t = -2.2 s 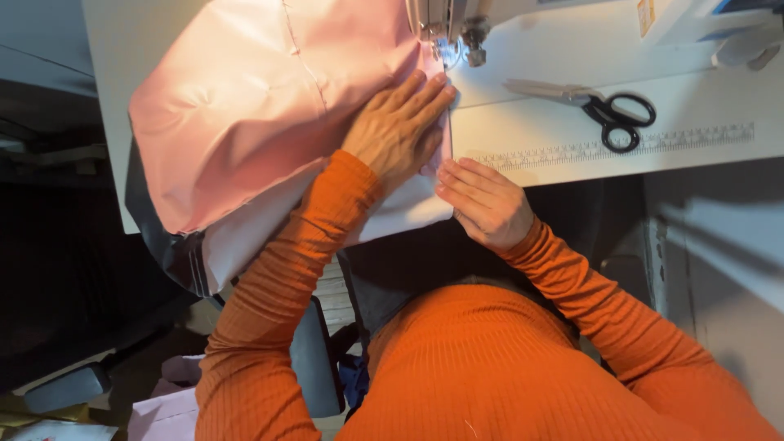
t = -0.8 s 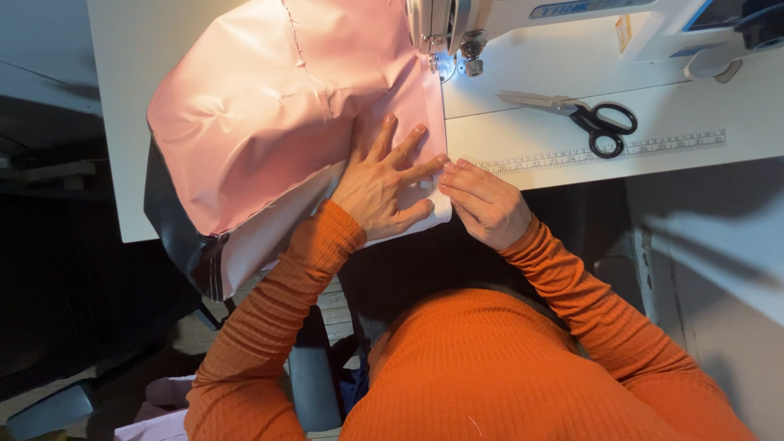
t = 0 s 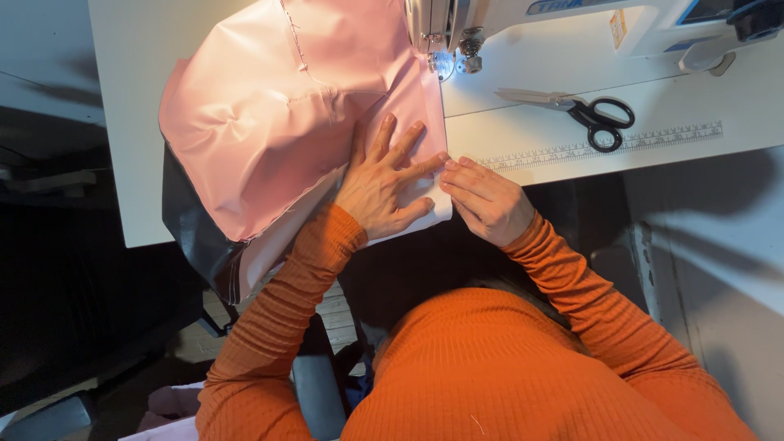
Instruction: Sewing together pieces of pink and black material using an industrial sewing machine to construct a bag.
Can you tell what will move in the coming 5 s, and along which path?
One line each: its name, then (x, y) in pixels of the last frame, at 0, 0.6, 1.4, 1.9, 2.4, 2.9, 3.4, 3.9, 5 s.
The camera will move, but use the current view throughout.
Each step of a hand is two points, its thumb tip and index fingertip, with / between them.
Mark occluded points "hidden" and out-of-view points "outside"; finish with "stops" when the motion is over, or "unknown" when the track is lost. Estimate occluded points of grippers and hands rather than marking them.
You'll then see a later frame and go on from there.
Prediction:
pink, white and black bag: (298, 129) (296, 124) (299, 106) (293, 101) (283, 93) (282, 79) (274, 73) (266, 70) (274, 66)
left hand: (429, 206)/(440, 157) (433, 193)/(444, 141) (430, 169)/(450, 121) (432, 164)/(453, 111) (443, 130)/(434, 105) (444, 116)/(435, 83) (445, 101)/(433, 73) stops
right hand: (454, 193)/(444, 180) (464, 195)/(449, 169) (446, 193)/(453, 145) (446, 186)/(454, 135) (444, 172)/(456, 120) (443, 159)/(460, 102) (441, 144)/(460, 87) (653, 113)/(679, 73) (671, 126)/(699, 96)

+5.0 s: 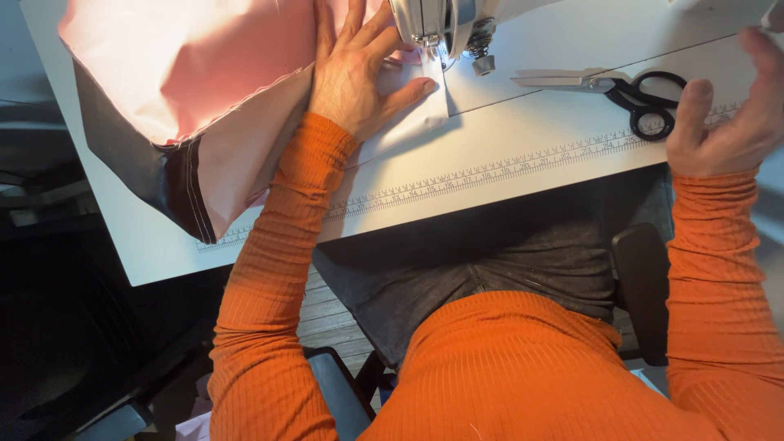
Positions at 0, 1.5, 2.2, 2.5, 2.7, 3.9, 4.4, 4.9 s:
pink, white and black bag: (227, 76) (231, 80) (139, 208) (117, 218) (103, 219) (67, 258) (214, 298) (411, 333)
black-handled scissors: (612, 88) (612, 88) (553, 117) (512, 164) (408, 233) (433, 194) (551, 77) (588, 62)
left hand: (431, 86)/(409, 59) (411, 105)/(381, 39) (304, 180)/(262, 134) (257, 175)/(248, 169) (248, 175)/(243, 168) (144, 257)/(139, 252) outside/(51, 398) (44, 412)/(78, 331)
right hand: (704, 91)/(740, 48) outside (594, 145)/(614, 133) (536, 197)/(560, 189) (445, 242)/(458, 268) (459, 235)/(454, 216) (555, 62)/(552, 72) (725, 140)/(645, 113)

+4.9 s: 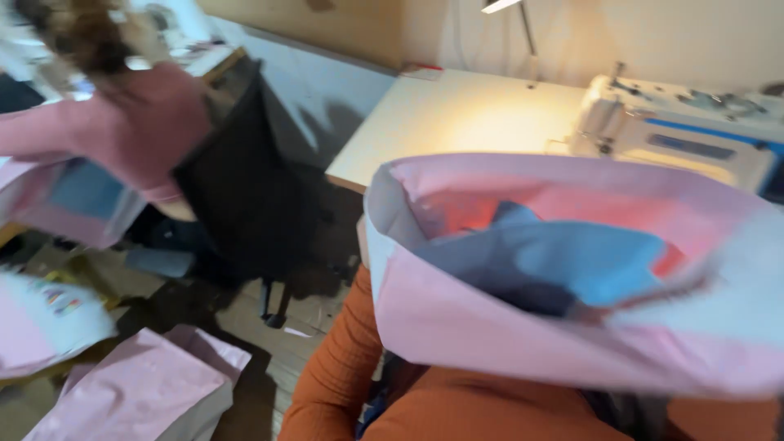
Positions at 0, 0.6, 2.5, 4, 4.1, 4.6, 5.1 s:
pink, white and black bag: (570, 269) (533, 256) (436, 111) (405, 132) (403, 141) (417, 136) (415, 150)
black-handled scissors: (736, 223) outside hidden (466, 222) (465, 236) (482, 228) (521, 274)
left hand: (347, 165)/(389, 144) (427, 179)/(426, 171) (425, 186)/(456, 146) unknown
right hand: outside/(778, 254) (726, 222)/(745, 219) unknown

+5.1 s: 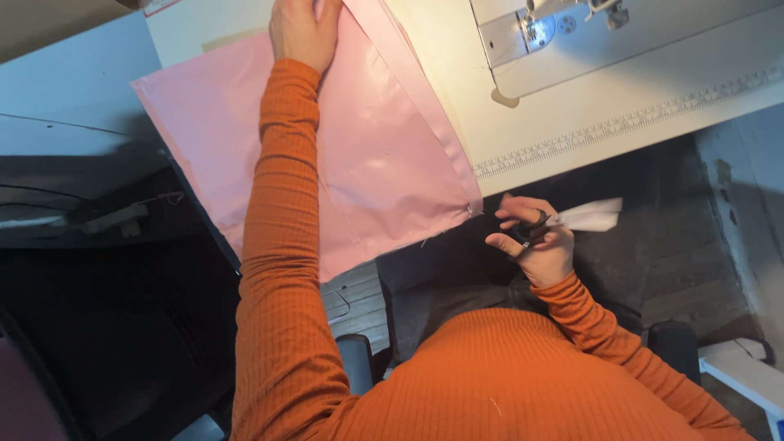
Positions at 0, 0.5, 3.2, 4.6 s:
pink, white and black bag: (333, 141) (336, 145) (567, 199) (534, 146)
black-handled scissors: (551, 223) (528, 202) hidden hidden
left hand: outside outside (393, 224)/(388, 225) (464, 221)/(468, 209)
right hand: (489, 235)/(504, 226) (482, 223)/(488, 219) unknown

